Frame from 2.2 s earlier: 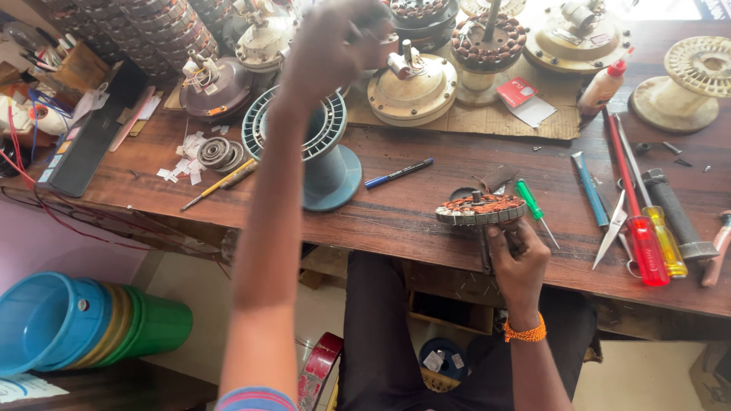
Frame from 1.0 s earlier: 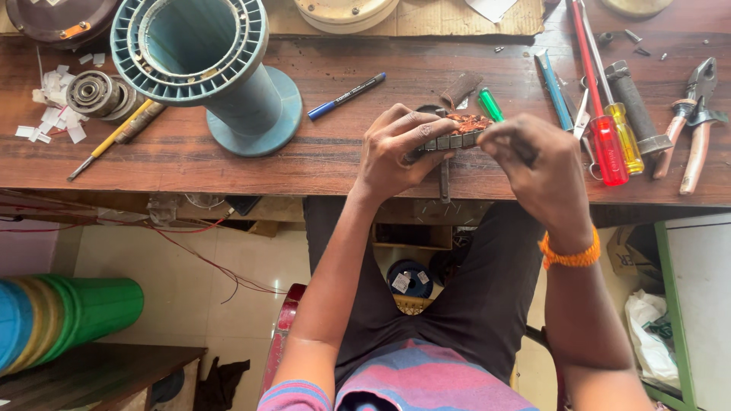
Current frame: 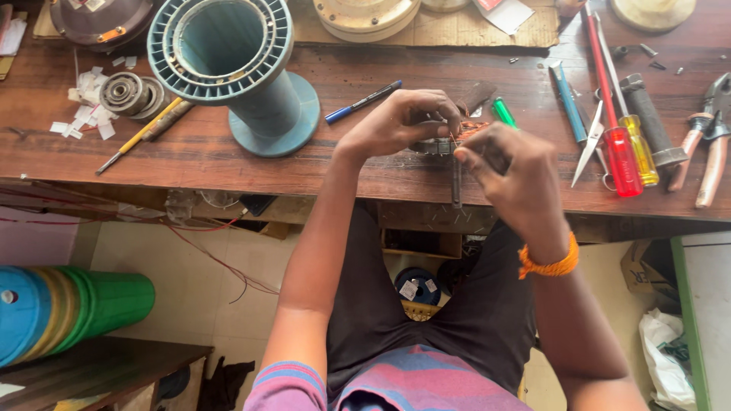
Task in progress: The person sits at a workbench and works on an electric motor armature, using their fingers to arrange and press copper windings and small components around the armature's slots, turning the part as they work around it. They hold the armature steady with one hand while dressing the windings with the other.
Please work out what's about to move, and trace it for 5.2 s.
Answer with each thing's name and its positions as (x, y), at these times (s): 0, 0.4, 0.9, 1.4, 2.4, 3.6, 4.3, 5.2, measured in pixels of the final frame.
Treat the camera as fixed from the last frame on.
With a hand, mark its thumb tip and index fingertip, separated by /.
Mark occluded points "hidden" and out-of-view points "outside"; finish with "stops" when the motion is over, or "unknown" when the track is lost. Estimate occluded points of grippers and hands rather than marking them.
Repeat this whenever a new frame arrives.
copper-wound motor armature with shaft: (450, 137) (457, 139) (460, 142) (462, 145) (457, 140) (458, 142) (465, 122) (460, 126)
left hand: (452, 137)/(460, 128) (451, 139)/(462, 125) (462, 161)/(465, 133) (468, 161)/(465, 134) (442, 142)/(446, 132) (462, 163)/(464, 132) (471, 119)/(463, 73) (445, 119)/(455, 115)
right hand: (462, 150)/(470, 144) (450, 171)/(455, 174) (498, 169)/(499, 162) (482, 128)/(481, 121) (447, 168)/(453, 168) (478, 121)/(476, 112) (479, 92)/(490, 89) (465, 157)/(471, 149)

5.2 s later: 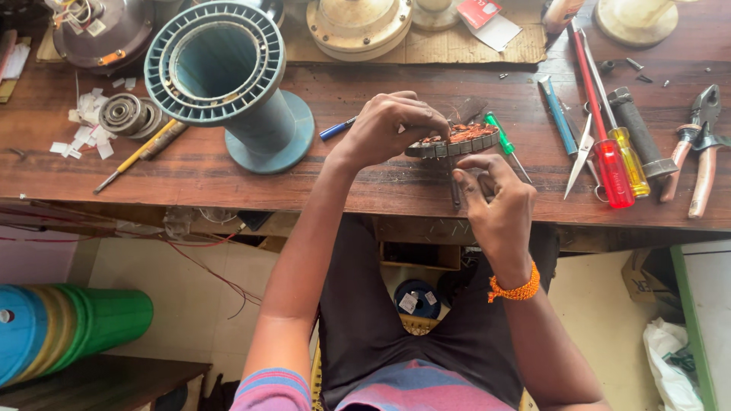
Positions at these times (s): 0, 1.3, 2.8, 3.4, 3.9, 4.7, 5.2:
left hand: (437, 135)/(447, 131) (461, 162)/(455, 138) (439, 143)/(447, 133) (465, 163)/(459, 137) (466, 160)/(459, 130) (446, 140)/(435, 55) (436, 142)/(445, 73)
right hand: (458, 171)/(463, 164) (479, 126)/(484, 123) (444, 167)/(452, 166) (493, 165)/(495, 160) (466, 124)/(470, 119) (454, 150)/(466, 145) (441, 174)/(452, 181)

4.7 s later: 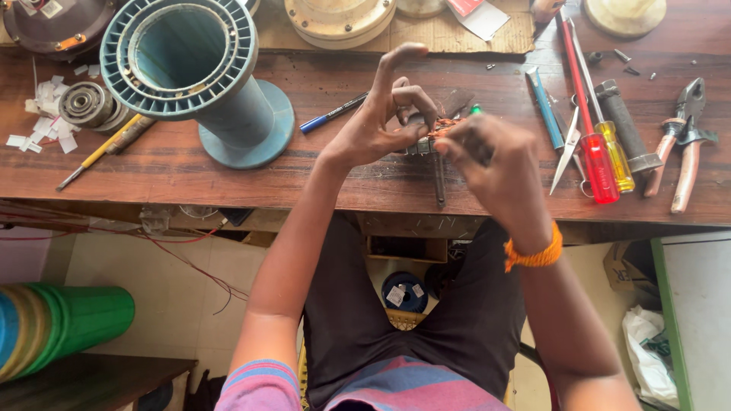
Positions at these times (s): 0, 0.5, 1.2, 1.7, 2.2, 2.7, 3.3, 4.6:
left hand: (431, 133)/(419, 44) (421, 135)/(429, 63) (445, 160)/(444, 120) (444, 159)/(441, 126) (450, 158)/(444, 124) (445, 123)/(448, 104) (419, 141)/(429, 130) (453, 152)/(448, 124)
right hand: (439, 143)/(451, 139) (426, 168)/(437, 175) (465, 168)/(466, 164) (461, 129)/(466, 122) (461, 123)/(462, 116) (440, 108)/(458, 101) (430, 166)/(440, 167) (470, 150)/(477, 151)

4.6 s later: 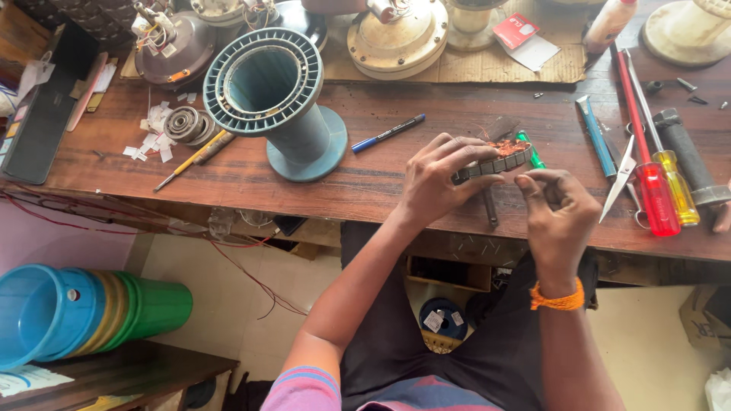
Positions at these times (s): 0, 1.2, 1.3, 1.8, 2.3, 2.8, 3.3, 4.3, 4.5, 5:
left hand: (499, 177)/(495, 150) (498, 177)/(489, 152) (495, 172)/(486, 151) (492, 157)/(495, 147) (469, 167)/(486, 153) (470, 165)/(483, 155) (489, 186)/(490, 156) (490, 158)/(474, 83) (471, 169)/(467, 95) (476, 180)/(485, 145)
right hand: (517, 177)/(525, 177) (501, 142)/(501, 132) (497, 141)/(501, 133) (499, 148)/(514, 144) (476, 184)/(486, 178) (480, 193)/(488, 196) (523, 181)/(527, 179) (487, 142)/(509, 141) (476, 179)/(489, 174) (487, 199)/(492, 202)

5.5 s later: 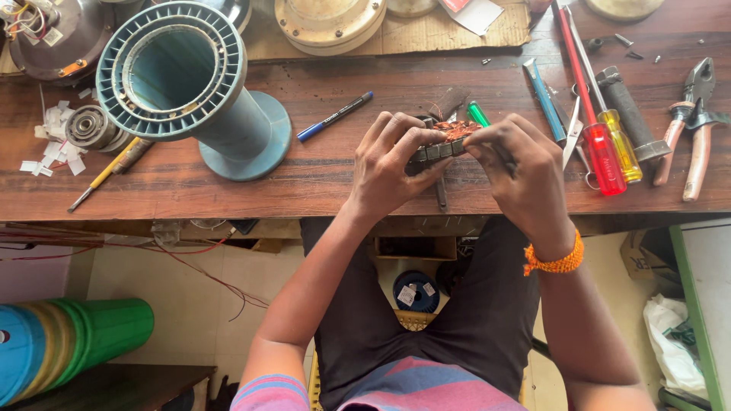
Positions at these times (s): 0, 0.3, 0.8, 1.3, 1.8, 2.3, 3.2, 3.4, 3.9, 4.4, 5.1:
left hand: (447, 158)/(440, 135) (449, 156)/(440, 135) (451, 158)/(441, 135) (444, 128)/(446, 107) (422, 145)/(429, 136) (423, 145)/(432, 136) (436, 165)/(443, 124) (448, 166)/(440, 128) (446, 163)/(436, 137) stops
right hand: (472, 147)/(474, 140) (454, 128)/(456, 122) (458, 121)/(461, 118) (438, 107)/(456, 103) (435, 168)/(443, 165) (438, 180)/(443, 183) (441, 196)/(443, 196) (467, 183)/(469, 181) (458, 133)/(458, 126) (461, 141)/(461, 135) (458, 129)/(460, 125)

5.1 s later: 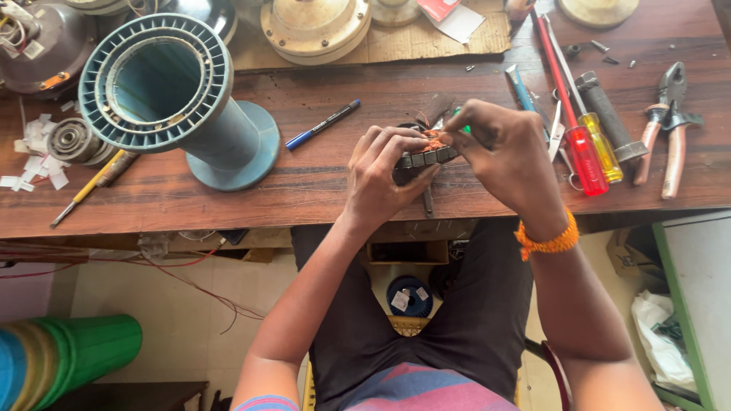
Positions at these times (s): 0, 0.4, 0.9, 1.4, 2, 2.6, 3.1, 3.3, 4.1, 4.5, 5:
left hand: (435, 165)/(423, 143) (433, 138)/(420, 130) (428, 139)/(434, 132) (412, 153)/(418, 143) (427, 173)/(429, 134) (422, 173)/(422, 126) (428, 162)/(427, 127) (427, 164)/(430, 130) (432, 182)/(429, 141) (433, 173)/(431, 142) (434, 166)/(422, 144)
right hand: (444, 135)/(446, 131) (427, 121)/(428, 118) (421, 115)/(433, 112) (423, 178)/(431, 178) (446, 170)/(452, 173) (446, 160)/(449, 157) (453, 157)/(455, 155) (461, 159)/(461, 159) (455, 186)/(445, 190) (470, 174)/(458, 183) (456, 162)/(452, 158)

